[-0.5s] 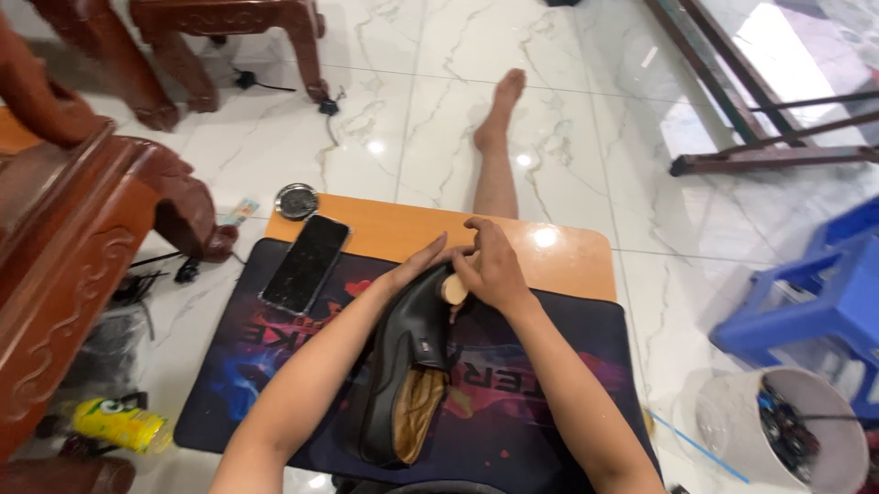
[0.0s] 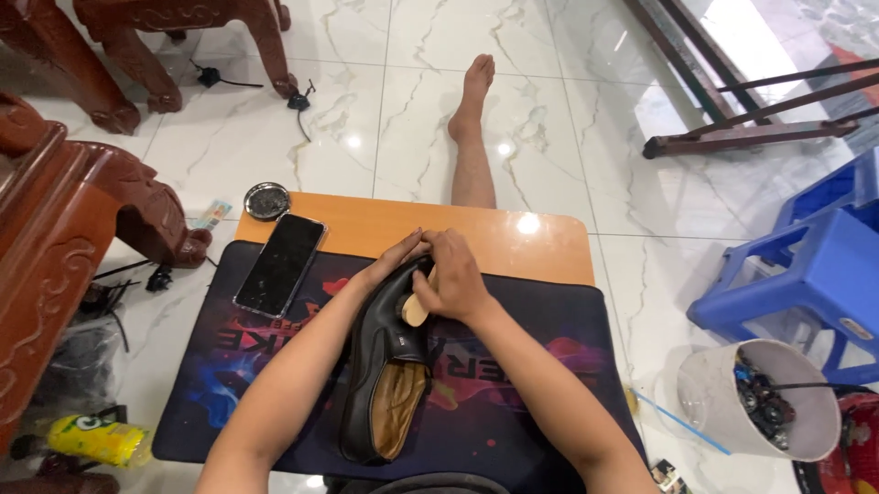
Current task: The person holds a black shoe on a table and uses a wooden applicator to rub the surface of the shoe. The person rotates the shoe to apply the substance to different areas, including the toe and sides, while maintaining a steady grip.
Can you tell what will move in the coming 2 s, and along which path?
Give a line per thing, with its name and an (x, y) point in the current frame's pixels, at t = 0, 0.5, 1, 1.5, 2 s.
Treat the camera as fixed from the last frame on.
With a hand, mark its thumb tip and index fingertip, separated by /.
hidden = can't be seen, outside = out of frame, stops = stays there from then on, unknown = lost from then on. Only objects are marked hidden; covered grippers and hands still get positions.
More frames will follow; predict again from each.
wooden applicator brush: (415, 310) (437, 277) (435, 285) (411, 314) (420, 286)
left hand: (416, 230)/(443, 241) (428, 226)/(465, 238) (416, 240)/(454, 244) (423, 236)/(434, 234) (421, 239)/(451, 242)
right hand: (417, 272)/(419, 236) (452, 244)/(455, 213) (451, 256)/(455, 231) (417, 276)/(417, 244) (442, 258)/(439, 228)

